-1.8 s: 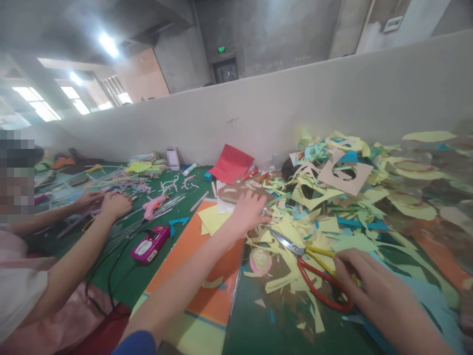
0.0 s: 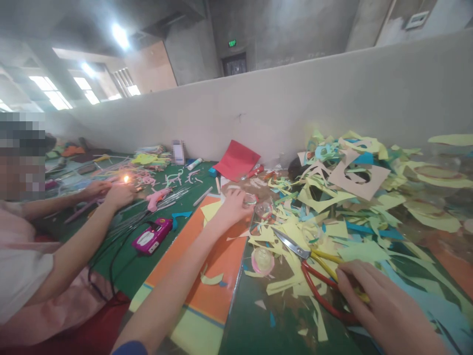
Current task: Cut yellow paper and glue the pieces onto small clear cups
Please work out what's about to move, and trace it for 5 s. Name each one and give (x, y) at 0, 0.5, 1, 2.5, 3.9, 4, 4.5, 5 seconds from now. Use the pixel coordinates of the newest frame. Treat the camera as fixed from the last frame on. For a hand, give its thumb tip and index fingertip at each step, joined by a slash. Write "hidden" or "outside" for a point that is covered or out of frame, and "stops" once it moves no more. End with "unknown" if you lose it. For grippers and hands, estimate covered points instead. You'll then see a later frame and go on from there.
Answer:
small clear cup with pink base: (249, 200) (248, 200) (240, 188) (242, 216) stops
left hand: (252, 205)/(247, 204) (253, 203)/(244, 202) (247, 193)/(241, 193) (265, 255)/(266, 229) (259, 272)/(258, 234) (261, 270)/(261, 246) (263, 268)/(260, 258) (229, 228)/(225, 222)
right hand: (339, 279)/(339, 280) (339, 279)/(340, 281) (338, 276)/(338, 281) (273, 236)/(266, 244) (267, 241)/(266, 231) (263, 245)/(264, 231) (262, 249)/(265, 233) (262, 251)/(269, 230)

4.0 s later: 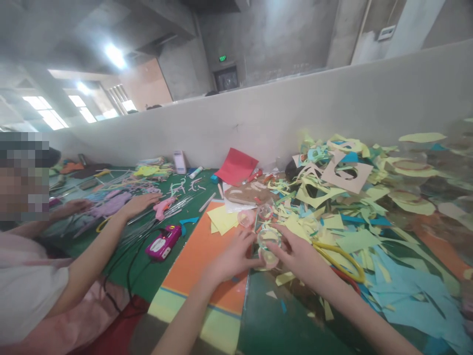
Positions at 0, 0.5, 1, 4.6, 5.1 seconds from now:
left hand: (269, 264)/(267, 243) (270, 262)/(267, 254) (236, 229)/(232, 224) (217, 218)/(222, 219) (217, 218)/(221, 219)
right hand: (269, 240)/(269, 229) (268, 244)/(269, 231) (269, 245)/(273, 227) (325, 272)/(358, 300) unknown

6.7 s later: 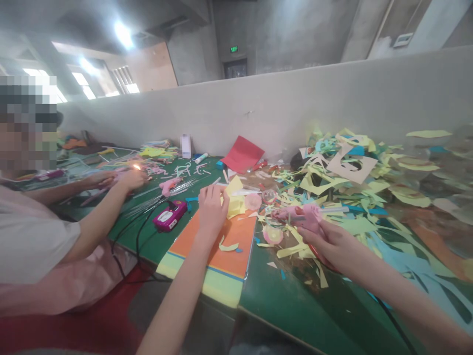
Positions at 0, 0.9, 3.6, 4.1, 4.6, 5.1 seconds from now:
yellow paper square: (234, 195) (233, 194) (278, 208) (275, 215) (273, 216) (268, 215)
pink hot glue gun: (307, 215) (312, 208) hidden (439, 293) stops
left hand: (223, 194)/(227, 195) (222, 194)/(227, 195) (263, 199)/(260, 201) (263, 205)/(260, 205) (258, 203)/(257, 209) (248, 199)/(251, 209)
right hand: (298, 228)/(316, 244) (303, 219)/(318, 233) unknown

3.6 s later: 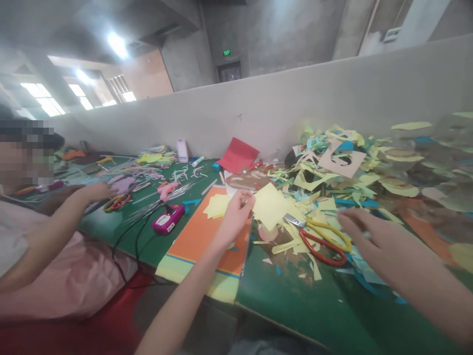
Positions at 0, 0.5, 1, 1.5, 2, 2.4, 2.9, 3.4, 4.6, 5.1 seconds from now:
yellow paper square: (271, 206) (268, 214) (267, 214) (261, 214) (261, 214) (262, 214) (268, 215) (269, 212) hidden (255, 181)
red-handled scissors: (306, 235) (306, 235) (306, 235) (306, 235) (306, 235) (306, 235) (306, 235) (307, 234) (304, 216) (305, 214)
left hand: (255, 199)/(253, 200) (257, 205)/(253, 205) (251, 203)/(251, 208) (242, 199)/(245, 209) (238, 199)/(242, 210) (237, 198)/(240, 209) (255, 201)/(252, 207) (268, 212)/(261, 203) unknown

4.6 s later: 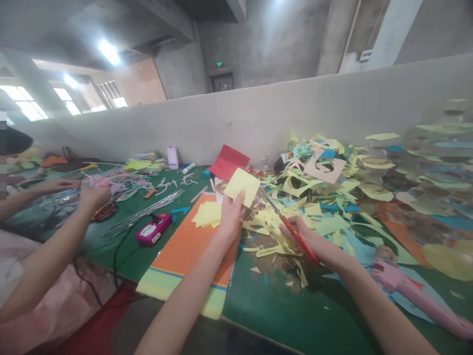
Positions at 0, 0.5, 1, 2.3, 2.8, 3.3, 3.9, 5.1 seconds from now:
yellow paper square: hidden (244, 189) (250, 192) (254, 196) (254, 196) (255, 200) stops
red-handled scissors: (287, 223) (289, 222) (290, 221) (290, 224) (293, 223) (296, 224) stops

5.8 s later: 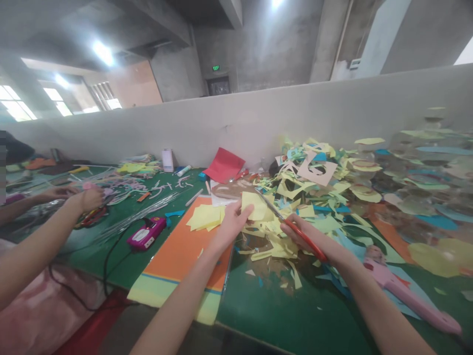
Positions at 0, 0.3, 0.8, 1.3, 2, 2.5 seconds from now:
left hand: (256, 205)/(256, 207) (251, 201)/(251, 200) (251, 204)/(250, 197) (252, 205)/(253, 203) (252, 205)/(248, 196) (254, 211)/(253, 203)

